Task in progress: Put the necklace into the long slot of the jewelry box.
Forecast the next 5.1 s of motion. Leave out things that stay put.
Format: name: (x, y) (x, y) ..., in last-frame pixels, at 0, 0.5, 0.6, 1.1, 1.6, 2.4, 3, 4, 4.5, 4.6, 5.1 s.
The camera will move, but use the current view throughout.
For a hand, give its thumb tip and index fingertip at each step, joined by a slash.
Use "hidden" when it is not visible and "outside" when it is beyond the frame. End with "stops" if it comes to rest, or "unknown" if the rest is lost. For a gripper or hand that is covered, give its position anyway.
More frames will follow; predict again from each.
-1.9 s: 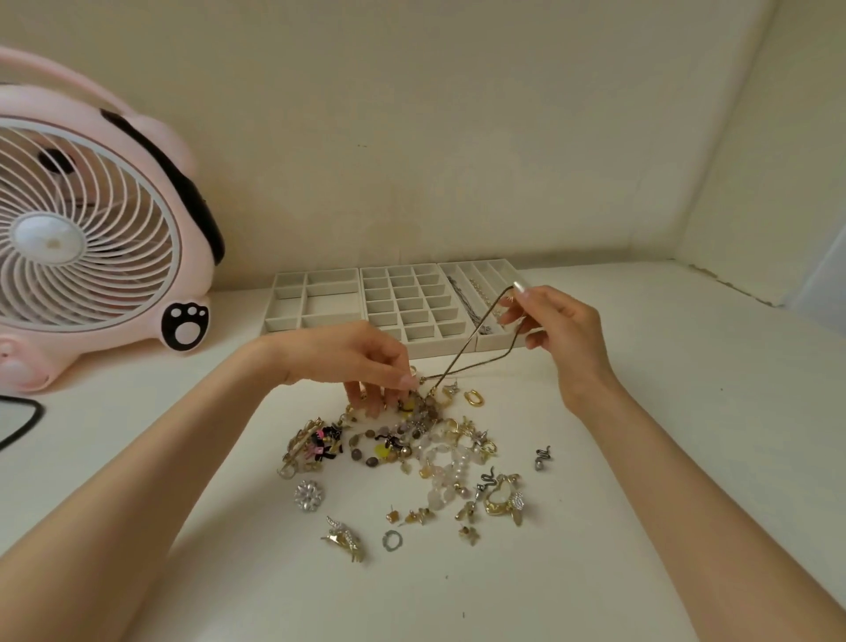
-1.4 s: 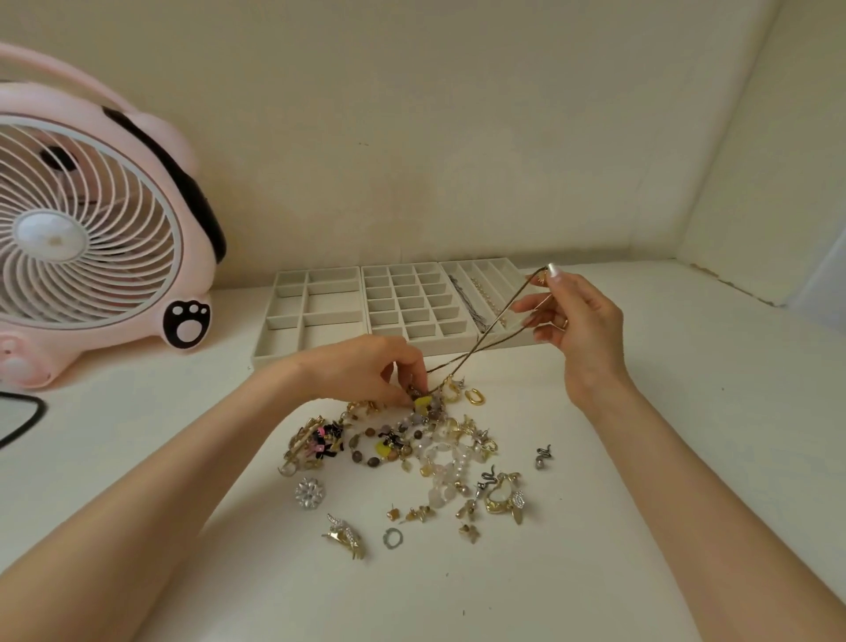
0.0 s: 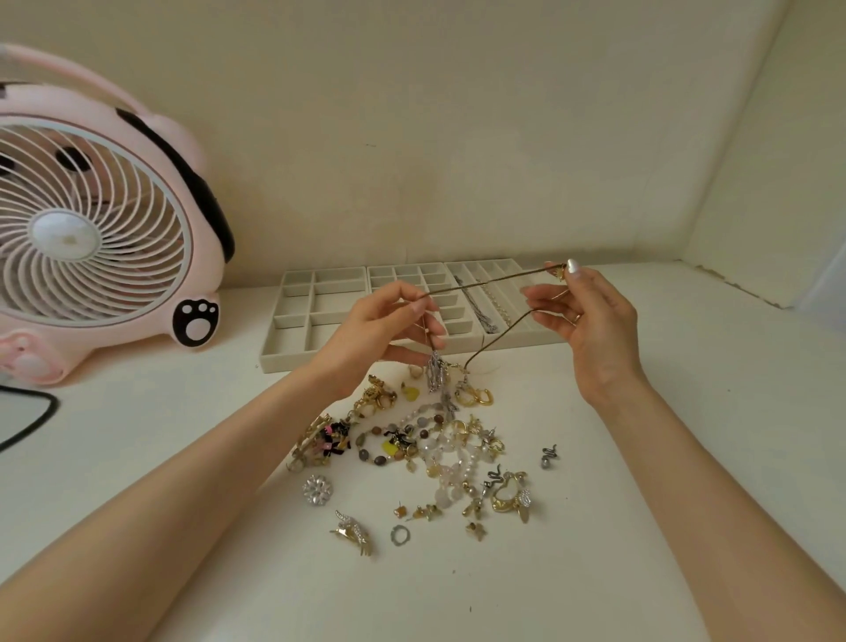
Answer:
brown cord necklace: (496, 304) (494, 327) (501, 328) (496, 341) (492, 360) (473, 366) (497, 372) stops
silver chain necklace: (439, 377) (439, 397) (439, 394) (453, 364) (450, 376) (450, 368) (444, 383) (424, 376) (442, 388) (441, 387) (435, 381)
left hand: (427, 306)/(434, 314) (446, 386)/(420, 367) (439, 385)/(424, 374) (445, 343)/(447, 351) (440, 330)/(451, 342) (435, 340)/(447, 320) (404, 324)/(426, 321) (440, 322)/(454, 310) (442, 322)/(446, 336) (434, 308)/(443, 323) (457, 336)/(455, 348)
right hand: (569, 265)/(552, 277) (562, 267)/(542, 274) (570, 266)/(552, 273) (528, 301)/(512, 296) (479, 340)/(472, 333) (464, 353)/(461, 346) (501, 327)/(493, 321) (468, 355)/(462, 342) (513, 306)/(510, 300) (523, 300)/(519, 297) (500, 298)/(494, 329)

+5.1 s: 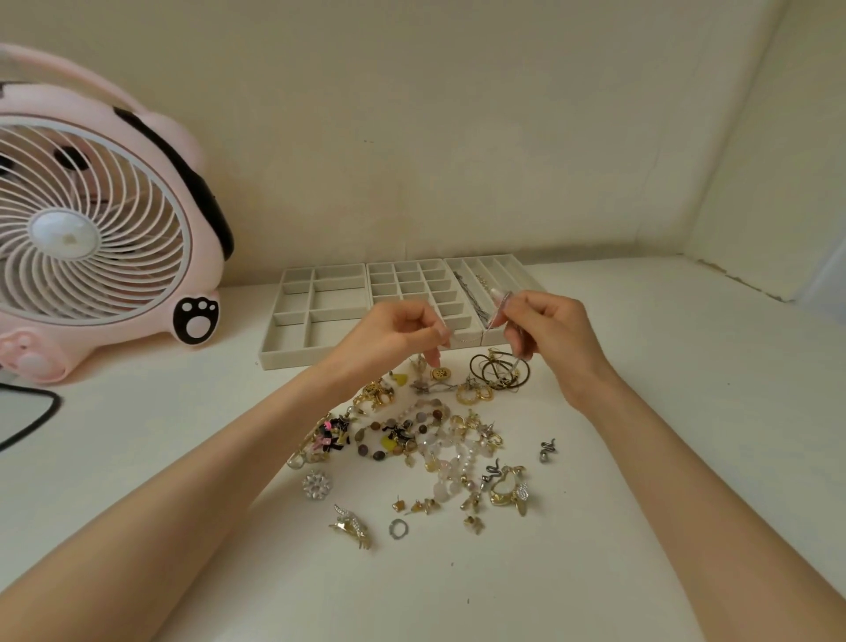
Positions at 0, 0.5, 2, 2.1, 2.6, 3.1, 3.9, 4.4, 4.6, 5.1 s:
silver chain necklace: (434, 377) (450, 329) (529, 269) (527, 265) (528, 239) (529, 233) (529, 236) (519, 263) (518, 265) (529, 283)
left hand: (455, 332)/(452, 344) (493, 283)/(480, 301) (491, 243)/(498, 244) (491, 241)/(498, 241) (496, 203)/(504, 202) (487, 202)/(494, 200) (490, 200)/(496, 199) (486, 232)/(493, 233) (491, 235)/(493, 235) (473, 253)/(475, 252)
right hand: (497, 293)/(491, 325) (497, 300)/(485, 321) (552, 308)/(535, 296) (546, 301)/(527, 293) (554, 292)/(539, 280) (552, 279)/(544, 266) (551, 285)/(537, 275) (541, 298)/(524, 291) (534, 301)/(520, 298) (519, 318)/(508, 314)

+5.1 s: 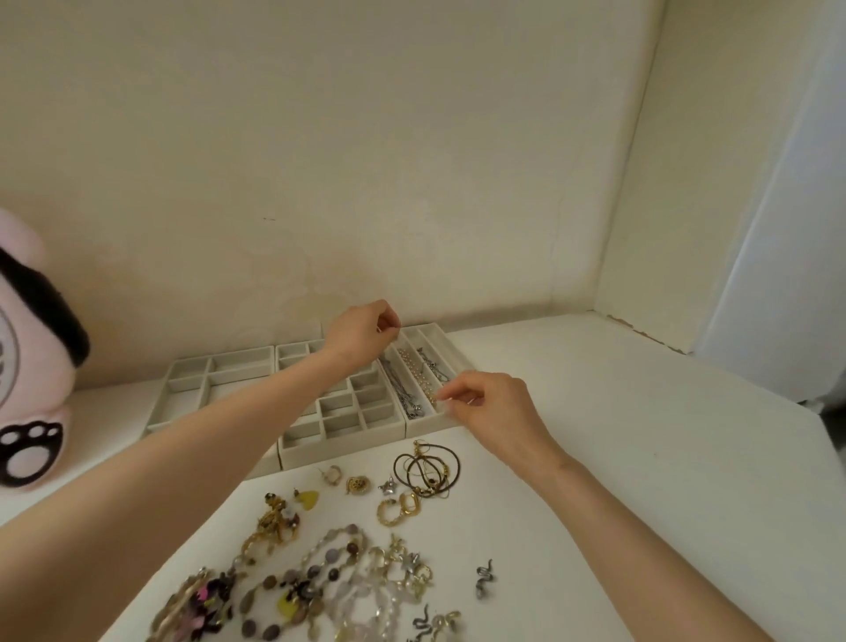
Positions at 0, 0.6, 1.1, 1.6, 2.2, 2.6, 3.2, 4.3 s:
brown cord necklace: (427, 469) (427, 469) (423, 446) (423, 430) (450, 417) (454, 394) (457, 393) (444, 432)
left hand: (393, 328)/(395, 326) (436, 473)/(428, 457) (429, 390)/(423, 406) (408, 350)/(414, 365) (453, 405)/(445, 405) (423, 371)/(422, 388) (413, 346)/(386, 386) (439, 409)/(448, 377)
right hand: (444, 404)/(432, 401) (453, 451)/(431, 449) (427, 453)/(432, 445) (431, 414)/(438, 405) (477, 363)/(474, 370) (511, 344)/(511, 357) (521, 350)/(529, 365) (461, 399)/(454, 346)

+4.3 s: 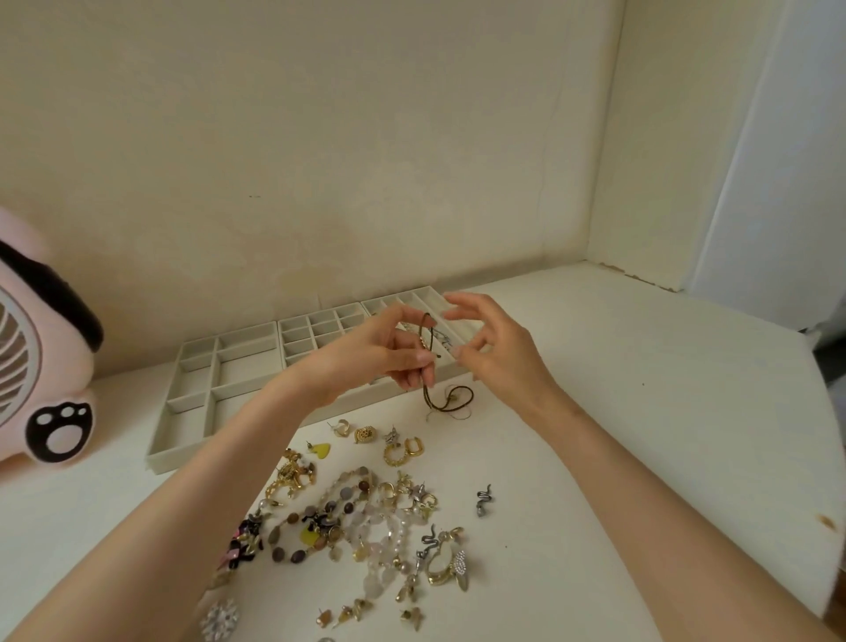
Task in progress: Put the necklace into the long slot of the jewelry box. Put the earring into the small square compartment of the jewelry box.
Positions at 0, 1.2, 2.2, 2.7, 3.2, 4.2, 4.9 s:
brown cord necklace: (439, 380) (436, 379) (430, 350) (440, 313) (454, 306) (458, 326) (455, 331)
left hand: (432, 358)/(438, 329) (423, 345)/(422, 353) (388, 294)/(387, 287) (407, 279)/(402, 274) (420, 276)/(416, 269) (416, 293)/(416, 294) (332, 387)/(330, 375)
right hand: (453, 349)/(442, 300) (467, 336)/(452, 321) (433, 342)/(423, 368) (461, 332)/(449, 351) (463, 312)/(472, 308) (491, 331)/(479, 334) (366, 404)/(363, 401)

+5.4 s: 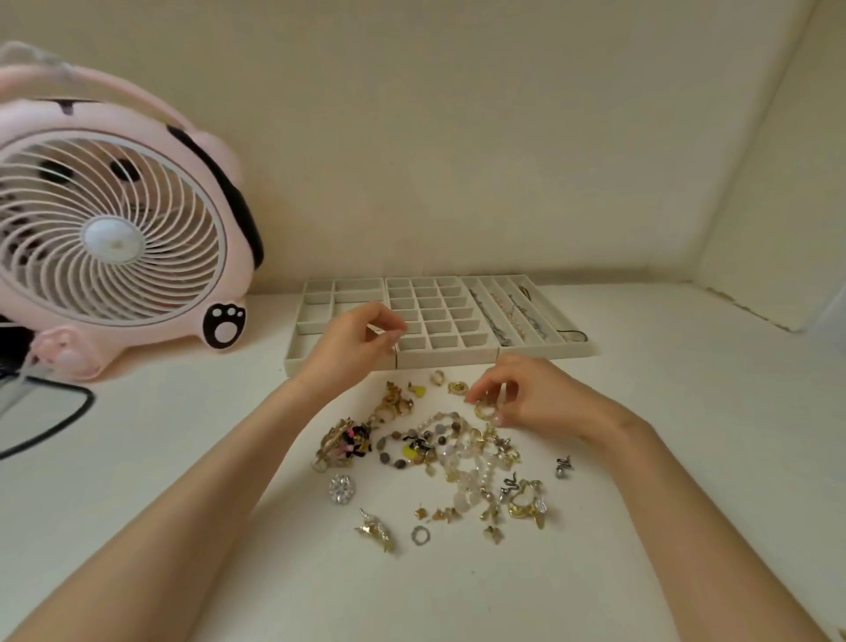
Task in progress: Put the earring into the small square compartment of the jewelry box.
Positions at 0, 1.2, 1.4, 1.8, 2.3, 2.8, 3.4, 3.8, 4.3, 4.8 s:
round gold hoop earring: (485, 409) (395, 340) (393, 335) (394, 281) (393, 274) (395, 277) stops
round gold hoop earring: (383, 413) (383, 413) (374, 411) (409, 400) (453, 330) (408, 284) (400, 283) stops
small cream and gold earring: (438, 377) (438, 377) (438, 377) (438, 377) (438, 377) (438, 377) (438, 377) (438, 377) (451, 349) (423, 275)
yellow heart earring: (418, 390) (418, 390) (418, 390) (418, 390) (418, 390) (418, 390) (418, 390) (418, 390) (400, 380) (394, 381)
left hand: (399, 325)/(406, 325) (398, 330)/(387, 333) (393, 329)/(382, 330) (398, 275)/(386, 273) (395, 264)/(386, 269) (370, 292)/(373, 296) (404, 330)/(401, 327) (407, 376)/(416, 369) (413, 377)/(407, 367) (397, 334)/(403, 333)
right hand: (487, 420)/(463, 400) (405, 393)/(381, 385) (381, 409)/(360, 406) (411, 392)/(400, 388) (452, 324)/(444, 316) (406, 270)/(404, 264) (430, 313)/(425, 310) (431, 382)/(428, 364) (443, 355)/(447, 350) (420, 276)/(424, 275)

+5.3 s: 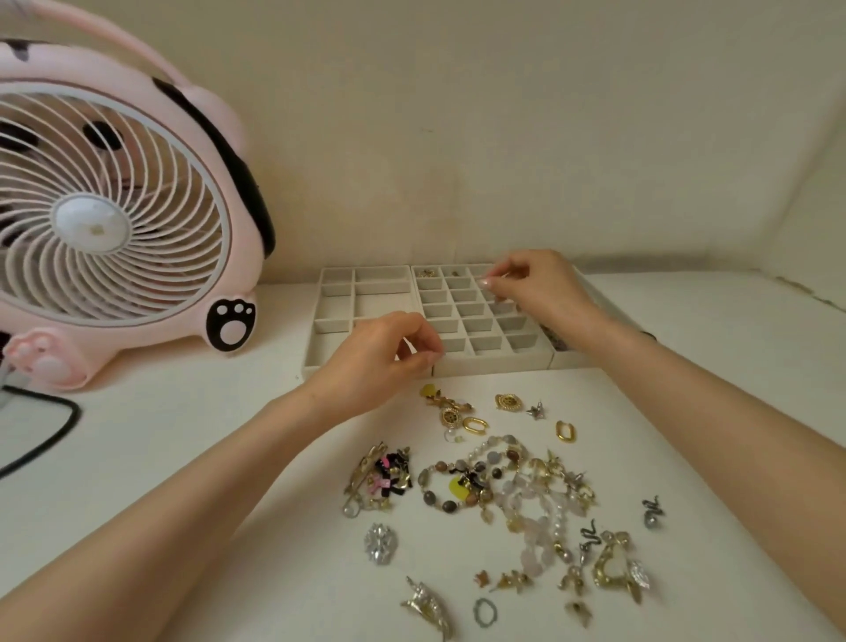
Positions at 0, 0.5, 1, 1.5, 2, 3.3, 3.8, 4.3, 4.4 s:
small cream and gold earring: (555, 463) (555, 463) (555, 463) (555, 463) (544, 465) (472, 256) (476, 269) stops
left hand: (436, 349)/(444, 351) (444, 384)/(442, 385) (507, 428)/(490, 427) (482, 375)/(474, 368) (473, 474)/(472, 456) (462, 257)/(453, 255) (454, 253)/(449, 251) (479, 383)/(481, 375) (483, 408)/(488, 396)
right hand: (480, 281)/(483, 281) (479, 393)/(476, 392) (517, 377)/(515, 377) (580, 423)/(577, 414) (531, 474)/(527, 456) (538, 404)/(536, 403) (542, 403)/(537, 404) (533, 410)/(529, 412) (533, 409)/(530, 409)

